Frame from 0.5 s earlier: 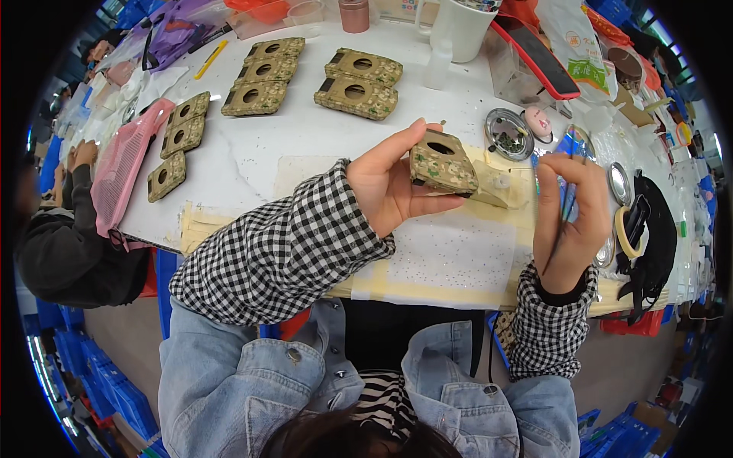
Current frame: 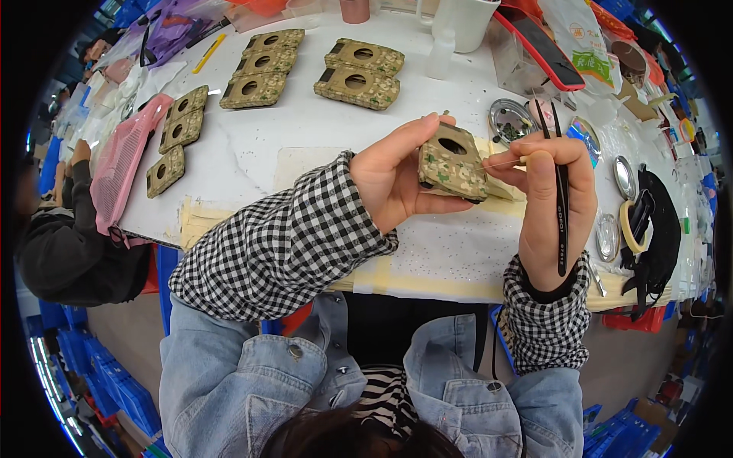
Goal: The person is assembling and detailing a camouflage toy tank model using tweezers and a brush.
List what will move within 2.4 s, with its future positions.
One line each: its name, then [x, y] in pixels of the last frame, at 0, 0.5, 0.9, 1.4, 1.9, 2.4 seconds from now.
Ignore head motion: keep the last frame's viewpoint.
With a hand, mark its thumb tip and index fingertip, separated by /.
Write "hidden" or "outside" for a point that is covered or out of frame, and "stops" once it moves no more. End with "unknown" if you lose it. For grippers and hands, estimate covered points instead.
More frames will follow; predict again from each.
camouflage toy tank hull: [452, 164] [454, 164] [447, 144] stops
black tweezers: [560, 189] [571, 190] [549, 196] [544, 271] [512, 250] hidden
thin applicator brush with yellowish handle: [515, 160] [529, 161] [519, 156] [510, 178] stops
left hand: [424, 112]/[460, 126] [424, 113]/[460, 125] [419, 100]/[454, 114] [421, 100]/[450, 114] [421, 99]/[451, 117] [421, 100]/[455, 119]
right hand: [533, 154]/[526, 150] [552, 151]/[539, 149] [530, 163]/[539, 159] [511, 268]/[524, 228] [489, 248]/[491, 245] unknown

